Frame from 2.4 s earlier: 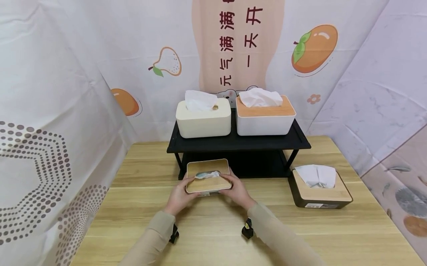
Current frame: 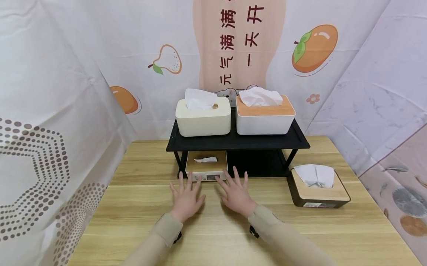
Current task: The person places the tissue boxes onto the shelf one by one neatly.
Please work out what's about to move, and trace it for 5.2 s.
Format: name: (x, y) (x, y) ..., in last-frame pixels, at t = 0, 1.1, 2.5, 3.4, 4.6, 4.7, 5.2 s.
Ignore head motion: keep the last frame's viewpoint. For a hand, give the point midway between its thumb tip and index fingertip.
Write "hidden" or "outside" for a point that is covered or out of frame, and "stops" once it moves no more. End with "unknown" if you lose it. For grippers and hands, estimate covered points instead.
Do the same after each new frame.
right hand: (217, 189) (214, 179) (221, 182) (244, 182) (345, 177) (344, 180) (339, 183)

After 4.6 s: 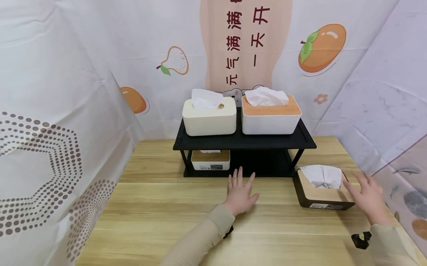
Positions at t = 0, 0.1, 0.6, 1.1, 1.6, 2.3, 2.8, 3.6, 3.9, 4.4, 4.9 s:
dark tissue box with wooden lid: (324, 188) (324, 188) (323, 188) (318, 188) (306, 188) (290, 188) (283, 188) (278, 188) (277, 189) (270, 186) (264, 174)
left hand: (256, 184) (259, 184) (270, 181) (278, 184) (280, 189) (279, 193) (273, 194) (266, 195) (264, 196) (258, 193) (251, 180)
right hand: (352, 178) (352, 181) (347, 184) (342, 186) (326, 188) (307, 189) (299, 189) (293, 196) (291, 196) (284, 193) (277, 182)

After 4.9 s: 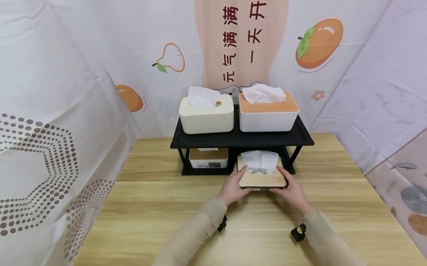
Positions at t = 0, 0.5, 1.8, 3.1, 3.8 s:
dark tissue box with wooden lid: (262, 171) (260, 170) (258, 161) (258, 159) (258, 155)
left hand: (249, 178) (248, 176) (245, 168) (250, 181) (252, 173)
right hand: (275, 179) (273, 176) (271, 168) (267, 179) (264, 173)

